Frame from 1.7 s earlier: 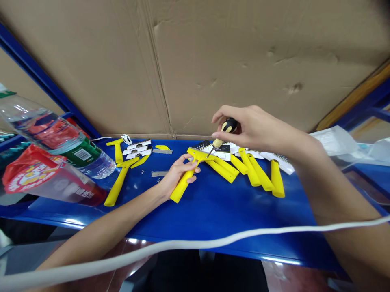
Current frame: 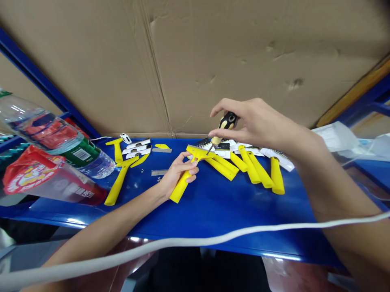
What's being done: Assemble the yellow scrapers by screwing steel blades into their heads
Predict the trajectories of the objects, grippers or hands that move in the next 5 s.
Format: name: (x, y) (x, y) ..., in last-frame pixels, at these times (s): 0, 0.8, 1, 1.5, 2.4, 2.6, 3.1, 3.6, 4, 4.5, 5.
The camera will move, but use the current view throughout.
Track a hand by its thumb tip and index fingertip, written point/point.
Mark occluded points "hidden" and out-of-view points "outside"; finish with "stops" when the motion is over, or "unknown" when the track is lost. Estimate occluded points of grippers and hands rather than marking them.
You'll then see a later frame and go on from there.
right hand: (212, 136)/(211, 121) (212, 139)/(209, 124) (210, 140)/(208, 126) (211, 141)/(208, 128) (211, 143)/(208, 127) (210, 144)/(207, 126) (208, 140)/(206, 120) (210, 141)/(206, 123) stops

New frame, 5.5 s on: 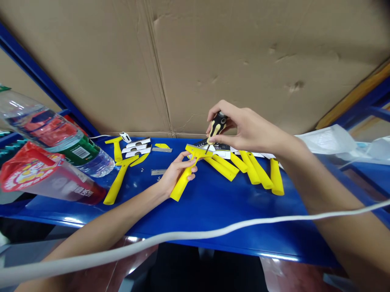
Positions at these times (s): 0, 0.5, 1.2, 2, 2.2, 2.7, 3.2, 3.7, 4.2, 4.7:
black and cream screwdriver: (214, 132) (214, 133) (218, 134) (229, 133) (230, 113) (242, 115) (292, 60) (289, 63) (266, 77) (244, 92)
yellow scraper with blade: (186, 171) (186, 171) (187, 171) (180, 155) (186, 152) (216, 149) (225, 102) (224, 97) (214, 108) (203, 126)
black and white card sleeve: hidden hidden hidden hidden hidden hidden hidden (165, 125) (184, 134) (193, 138)
left hand: (199, 161)/(192, 154) (199, 161)/(191, 154) (199, 161)/(191, 154) (190, 148)/(179, 139) (193, 147)/(184, 138) (198, 138)/(195, 133) (157, 141)/(143, 144) (171, 137)/(157, 112) (193, 154)/(172, 119) (208, 159)/(179, 118)
right hand: (209, 142)/(208, 125) (210, 140)/(210, 126) (211, 142)/(218, 127) (229, 140)/(237, 139) (223, 128)/(231, 126) (228, 131)/(263, 129) (256, 81)/(276, 97) (249, 78)/(266, 92) (233, 93)/(249, 103) (219, 108)/(233, 118)

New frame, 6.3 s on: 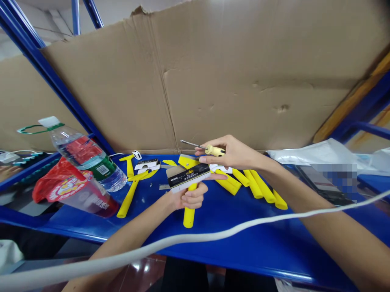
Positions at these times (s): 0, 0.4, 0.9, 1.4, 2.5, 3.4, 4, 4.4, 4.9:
black and cream screwdriver: (208, 149) (209, 154) (205, 151) (213, 136) (213, 148) (211, 151) (232, 172) (219, 182) (229, 182)
yellow scraper with blade: (191, 191) (192, 193) (193, 191) (197, 172) (203, 181) (207, 177) (205, 184) stops
black and white card sleeve: hidden (188, 177) (189, 173) (200, 149) (206, 158) (207, 165) (205, 167) stops
yellow scraper handle: (130, 194) (130, 194) (130, 194) (130, 194) (130, 194) (130, 194) (126, 199) (136, 180) (184, 172)
right hand: (199, 160)/(198, 159) (202, 164)/(207, 166) (201, 160)/(209, 159) (214, 145)/(212, 139) (213, 153)/(215, 156) (209, 154)/(213, 154) (232, 166)/(228, 174) (221, 179)/(220, 190) (230, 169)/(224, 188)

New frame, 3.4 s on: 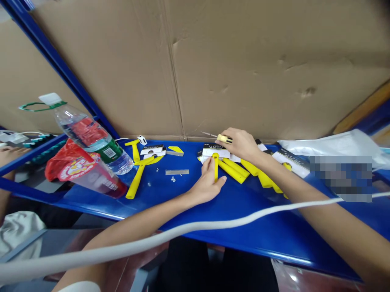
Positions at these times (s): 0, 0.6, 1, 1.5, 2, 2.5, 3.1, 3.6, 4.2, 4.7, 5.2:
black and cream screwdriver: (220, 138) (243, 160) (229, 170) (239, 170) (239, 168) (241, 167) (234, 166) (235, 167) (223, 186) (224, 183) (227, 179)
yellow scraper handle: (137, 178) (132, 183) (143, 166) (202, 158) (235, 167) (234, 167) (229, 172) (234, 181) (234, 204) (232, 202) (231, 197)
small yellow clamp plate: (175, 149) (175, 149) (175, 149) (175, 149) (175, 149) (180, 150) (190, 162) (192, 154) (205, 177) (202, 189) (214, 175)
left hand: (226, 177)/(215, 157) (167, 160)/(166, 152) (141, 175)/(148, 163) (197, 146)/(200, 140) (232, 157)/(228, 151) (179, 154)/(184, 153) (192, 164)/(192, 159) (194, 152)/(191, 149) (211, 181)/(209, 174) (215, 180)/(213, 165) (216, 177)/(221, 171)
right hand: (218, 141)/(221, 142) (244, 153)/(238, 162) (231, 166)/(229, 177) (242, 157)/(233, 176) (217, 183)/(224, 176) (220, 174)/(233, 172) (220, 175)/(225, 171) (225, 168)/(227, 172) (212, 196)/(216, 197) (209, 190)/(217, 195) (211, 183)/(221, 189)

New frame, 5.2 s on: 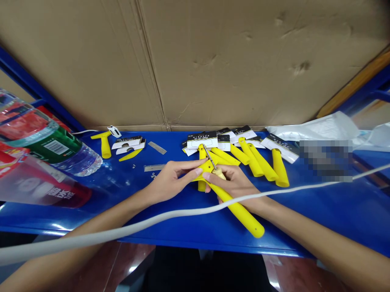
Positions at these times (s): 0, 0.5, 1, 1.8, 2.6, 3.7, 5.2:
black and cream screwdriver: (217, 171) (229, 165) (227, 164) (223, 166) (223, 166) (216, 177) (228, 166)
yellow scraper handle: (227, 198) (227, 188) (230, 188) (228, 190) (226, 192) (223, 199) (227, 190)
small yellow clamp plate: (202, 168) (207, 162) (211, 160) (205, 164) (201, 166) (195, 177) (208, 162)
steel blade: (157, 148) (157, 148) (176, 157) (189, 163) (178, 164) (180, 167) (201, 153)
left hand: (204, 171)/(210, 162) (169, 148)/(172, 144) (173, 155)/(179, 151) (195, 159)/(190, 159) (195, 159)/(192, 160) (203, 165)/(203, 165) (199, 164)/(201, 154)
right hand: (198, 178)/(210, 184) (209, 165)/(216, 178) (210, 164)/(215, 177) (205, 168)/(212, 179) (204, 168)/(211, 181) (197, 186)/(211, 192) (207, 166)/(215, 180)

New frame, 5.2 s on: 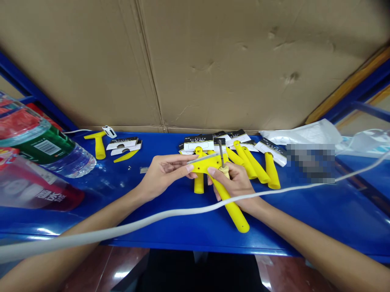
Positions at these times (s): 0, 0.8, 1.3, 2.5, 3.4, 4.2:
black and cream screwdriver: (224, 169) (225, 168) (215, 174) (216, 172) (215, 172) (213, 171)
small yellow clamp plate: (206, 165) (209, 163) (198, 173) (200, 170) (198, 170) (201, 168)
steel blade: (202, 159) (206, 157) (196, 168) (197, 165) (195, 166) (199, 164)
left hand: (197, 166)/(198, 156) (153, 176)/(151, 169) (150, 183)/(152, 179) (186, 169)/(184, 166) (155, 180)/(154, 180) (191, 179)/(189, 180)
right hand: (204, 169)/(211, 182) (207, 167)/(213, 181) (195, 183)/(207, 189) (196, 176)/(206, 187) (195, 179)/(207, 187) (193, 179)/(204, 188)

